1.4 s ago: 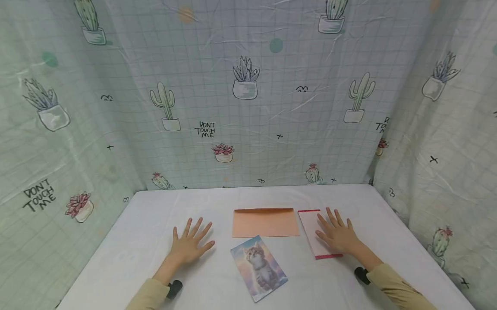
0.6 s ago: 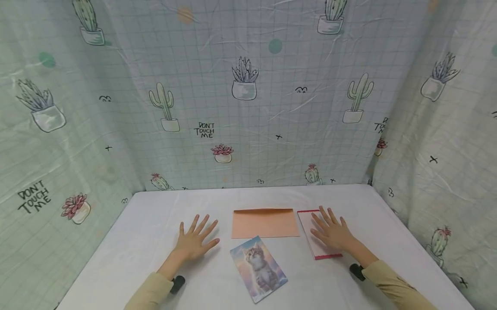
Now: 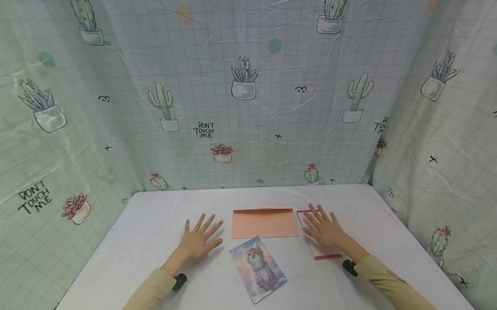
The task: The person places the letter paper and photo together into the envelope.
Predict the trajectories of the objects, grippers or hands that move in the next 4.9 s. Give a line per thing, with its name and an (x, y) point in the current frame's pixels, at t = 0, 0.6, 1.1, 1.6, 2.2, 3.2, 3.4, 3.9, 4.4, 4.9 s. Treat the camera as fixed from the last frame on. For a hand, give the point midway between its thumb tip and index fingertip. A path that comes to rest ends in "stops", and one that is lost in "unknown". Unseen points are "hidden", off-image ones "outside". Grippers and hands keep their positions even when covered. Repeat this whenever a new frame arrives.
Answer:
right hand: (303, 222) (297, 221) (291, 220) (288, 220) (283, 225) stops

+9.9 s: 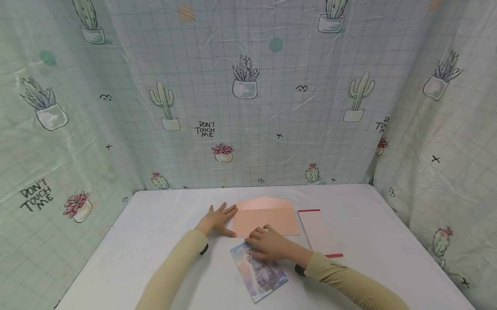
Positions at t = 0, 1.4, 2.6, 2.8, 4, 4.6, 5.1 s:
kitten photo: (259, 269) (260, 271) (264, 243) (265, 231) (282, 201) (286, 192) (290, 191)
right hand: (246, 249) (252, 248) (278, 222) (282, 218) (298, 194) (302, 186) (306, 182)

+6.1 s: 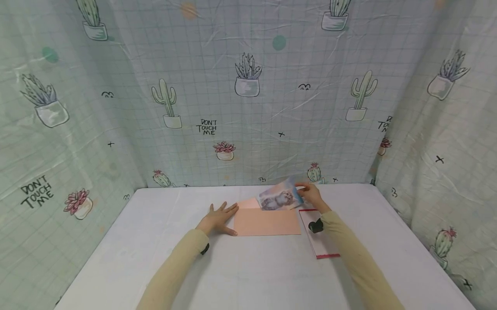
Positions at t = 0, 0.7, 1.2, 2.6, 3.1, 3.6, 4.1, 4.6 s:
kitten photo: (280, 198) (276, 201) (269, 203) (267, 207) (266, 208) (265, 208) stops
right hand: (293, 188) (291, 194) (284, 196) (284, 204) (285, 207) (283, 201) (266, 206) (260, 206)

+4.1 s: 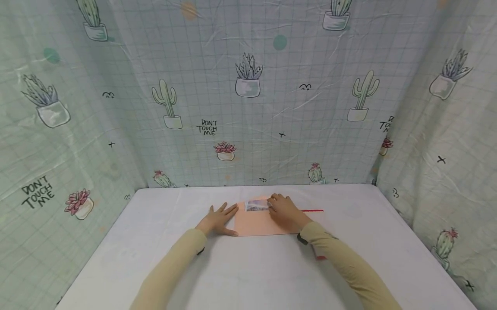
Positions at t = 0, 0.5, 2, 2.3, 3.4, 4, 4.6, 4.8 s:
right hand: (267, 206) (260, 207) (257, 210) (257, 213) (260, 216) (264, 220) (280, 223) (287, 220)

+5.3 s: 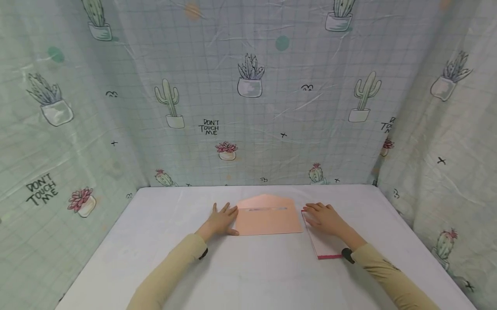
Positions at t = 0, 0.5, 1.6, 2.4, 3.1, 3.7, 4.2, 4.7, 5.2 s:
red-edged letter paper: (323, 234) (323, 234) (323, 234) (324, 237) (323, 229) (308, 210) (301, 201) (300, 204) (303, 199)
right hand: (304, 215) (311, 211) (305, 218) (310, 219) (320, 204) (324, 194) (320, 193) (319, 195) (324, 192)

